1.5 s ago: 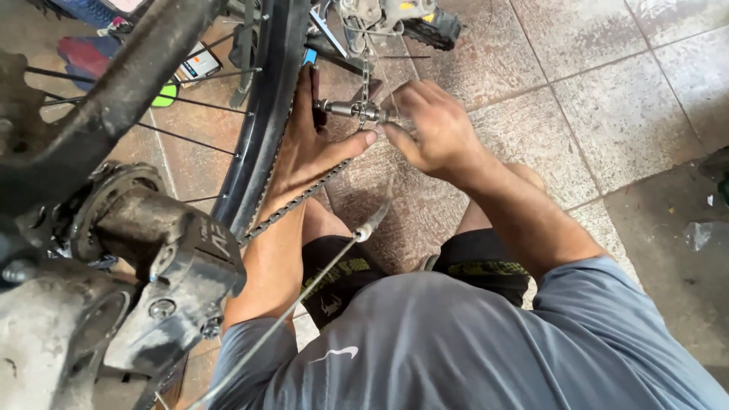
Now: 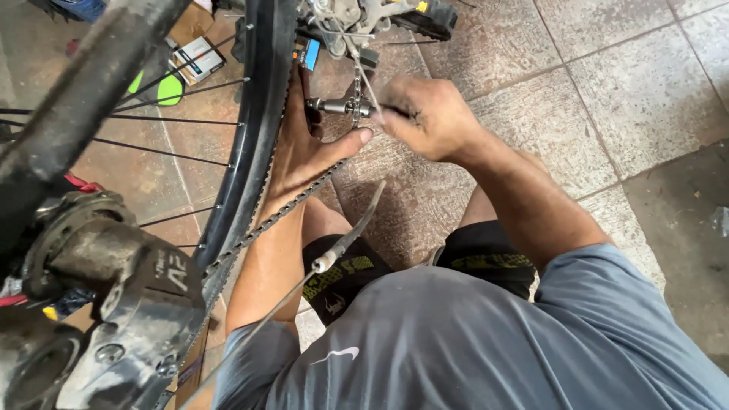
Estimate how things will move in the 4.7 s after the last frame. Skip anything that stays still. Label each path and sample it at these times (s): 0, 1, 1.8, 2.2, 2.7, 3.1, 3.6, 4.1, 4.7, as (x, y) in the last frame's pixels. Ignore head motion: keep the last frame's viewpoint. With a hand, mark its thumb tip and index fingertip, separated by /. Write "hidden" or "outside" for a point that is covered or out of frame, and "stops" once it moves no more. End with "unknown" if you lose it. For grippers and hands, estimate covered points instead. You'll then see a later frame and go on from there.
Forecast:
chain breaker tool with red handle: (351, 107) (346, 109) (354, 112) (385, 102) (371, 101) (360, 91) (357, 84) (355, 67) (422, 53)
bicycle chain: (322, 177) (320, 177) (321, 177) (323, 179) (316, 182) (315, 187) (254, 236) (233, 274) (65, 15)
silver front derailleur: (353, 20) (353, 20) (353, 20) (353, 20) (353, 20) (353, 20) (353, 20) (353, 20) (308, 57)
left hand: (364, 137)/(297, 61) (358, 136)/(292, 65) (355, 136)/(340, 79) (350, 136)/(357, 141) (339, 133)/(351, 128) (327, 130)/(340, 141) (267, 181)/(279, 186) (248, 188)/(301, 191) (289, 124)/(276, 114)
right hand: (380, 113)/(382, 113) (375, 133)/(372, 96) (372, 116)/(366, 104) (364, 117)/(365, 102) (341, 106)/(319, 94) (331, 99)/(316, 82) (342, 97)/(323, 82) (333, 78)/(326, 66) (387, 57)/(365, 26)

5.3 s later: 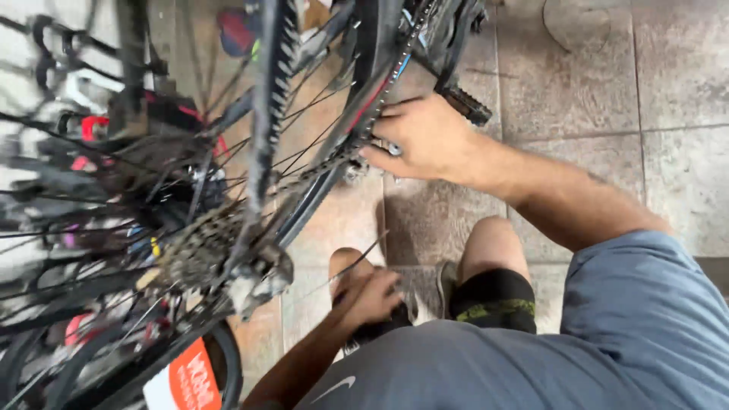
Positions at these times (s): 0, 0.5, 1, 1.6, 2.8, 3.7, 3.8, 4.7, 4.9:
chain breaker tool with red handle: (385, 146) (414, 143) (428, 106) (473, 45) outside outside outside outside outside
bicycle chain: (313, 174) (386, 72) (412, 47) (391, 69) outside outside outside outside outside
silver front derailleur: (355, 165) (368, 164) (381, 162) (398, 135) (439, 102) hidden hidden hidden hidden
left hand: (401, 288)/(400, 281) (393, 150)/(344, 103) (347, 130)/(333, 123) (436, 138)/(374, 121) unknown
right hand: (363, 149)/(386, 143) (398, 138)/(392, 130) (399, 96)/(405, 93) (440, 64)/(446, 55) outside outside outside outside outside

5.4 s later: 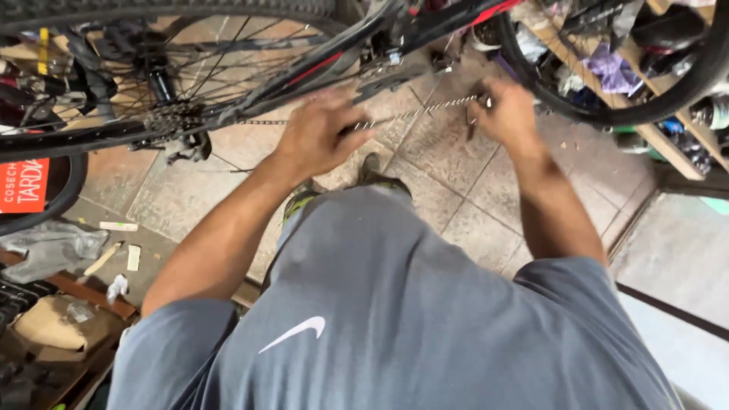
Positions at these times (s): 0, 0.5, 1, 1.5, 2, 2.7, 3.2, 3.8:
chain breaker tool with red handle: (482, 106) (477, 94) (469, 77) (468, 89) (473, 91) (445, 87) (452, 83) (453, 76)
bicycle chain: (404, 115) (437, 99) (421, 62) (427, 50) (447, 40) (394, 59) (376, 68) (384, 81)
bicycle pedal and crank: (373, 122) (373, 122) (373, 122) (373, 122) (373, 122) (373, 122) (363, 124) (389, 115)
left hand: (374, 132)/(364, 122) (447, 131)/(430, 92) (449, 73)/(436, 75) (417, 49)/(406, 41) (434, 39)/(433, 24) (404, 44)/(396, 54) (361, 62)/(355, 59) (361, 106)/(365, 102)
right hand: (469, 102)/(471, 93) (459, 94)/(464, 84) (454, 81)/(451, 65) (452, 91)/(449, 75) (460, 91)/(457, 77) (430, 85)/(425, 54) (440, 80)/(436, 56) (446, 79)/(432, 46)

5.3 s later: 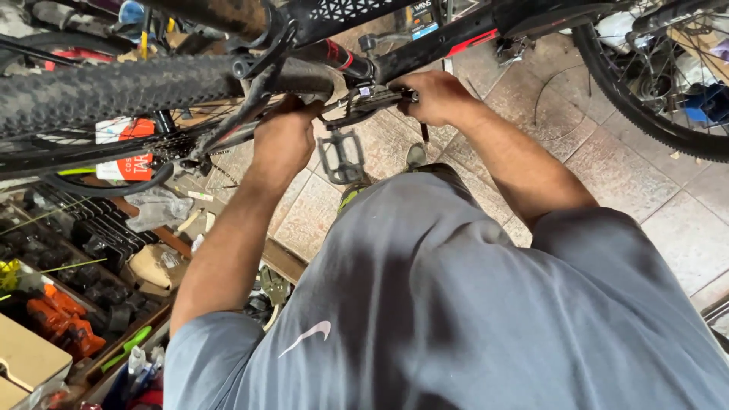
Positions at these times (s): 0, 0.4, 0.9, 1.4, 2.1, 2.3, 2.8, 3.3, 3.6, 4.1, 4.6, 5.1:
chain breaker tool with red handle: (415, 102) (437, 114) (456, 85) (456, 85) (445, 100) (428, 93) (437, 90) (503, 75) (495, 90) (442, 113) (374, 133) (422, 115)
bicycle chain: (330, 106) (332, 109) (333, 108) (346, 104) (265, 149) (270, 156) (385, 89) (421, 80) (426, 82) (346, 103) (286, 111) (252, 116)
bicycle pedal and crank: (342, 156) (418, 138) (442, 131) (442, 131) (442, 131) (442, 131) (400, 126) (381, 124) (349, 137) (333, 149) stops
left hand: (305, 122)/(328, 108) (306, 110)/(318, 95) (309, 111)/(310, 99) (335, 105)/(327, 107) (349, 101)/(328, 91) (353, 103)/(345, 97) (354, 102)/(357, 93) (314, 113)/(321, 104) (312, 116)/(319, 104) (314, 124)/(322, 115) (258, 226)/(261, 220) (237, 183)/(234, 175)
right hand: (407, 112)/(392, 84) (431, 113)/(412, 83) (454, 91)/(435, 78) (442, 89)/(429, 72) (443, 83)/(434, 86) (421, 102)/(412, 75) (416, 85)/(431, 81) (481, 67)/(483, 67) (478, 75)/(480, 75) (442, 116)/(444, 117) (380, 112)/(374, 112) (417, 92)/(432, 97)

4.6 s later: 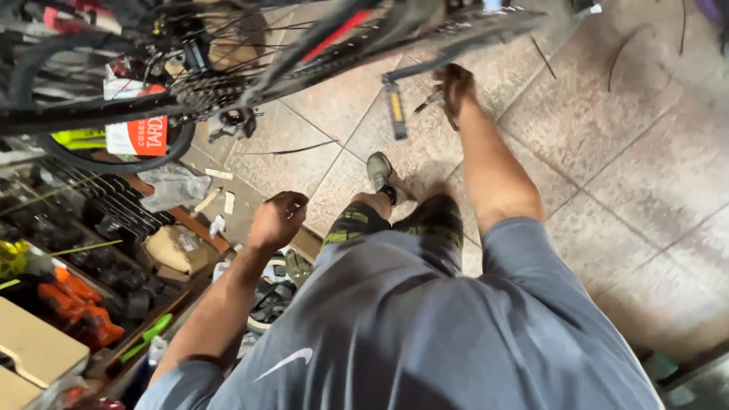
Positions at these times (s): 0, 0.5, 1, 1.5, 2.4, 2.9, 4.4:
chain breaker tool with red handle: (436, 96) (504, 71) (463, 83) (425, 94) (411, 105) (402, 99) (396, 110)
bicycle chain: (330, 68) (293, 70) (256, 106) (260, 118) (361, 89) (355, 88) (345, 93)
left hand: (306, 206)/(308, 199) (275, 154)/(271, 144) (272, 127)/(270, 120) (280, 117)/(282, 122) (383, 100)/(382, 89) (376, 92)/(373, 84) (370, 81)/(361, 83)
right hand: (446, 69)/(438, 69) (502, 41)/(520, 47) (475, 37)/(473, 29) (430, 73)/(430, 59) (401, 83)/(404, 83) (399, 72)/(402, 74) (384, 70)/(387, 80)

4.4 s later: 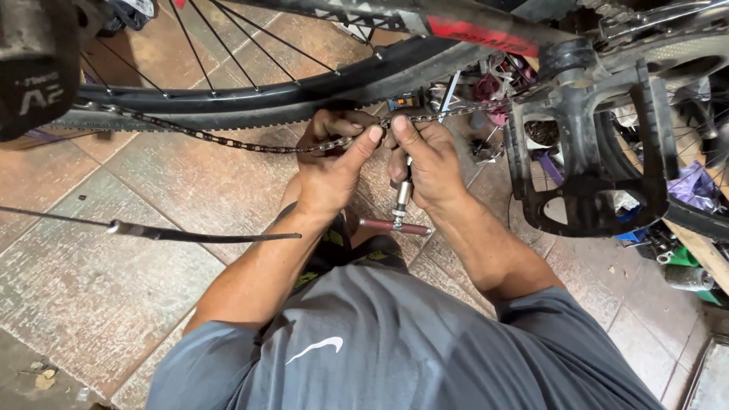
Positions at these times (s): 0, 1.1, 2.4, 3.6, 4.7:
bicycle chain: (313, 148) (313, 142) (316, 141) (318, 126) (318, 115)
left hand: (374, 131)/(351, 132) (379, 129)/(355, 128) (387, 126)/(363, 129) (384, 127)/(368, 126) (366, 126)/(358, 129)
right hand: (398, 118)/(392, 140) (401, 119)/(391, 149) (410, 113)/(395, 141) (397, 126)/(391, 156) (413, 104)/(401, 113)

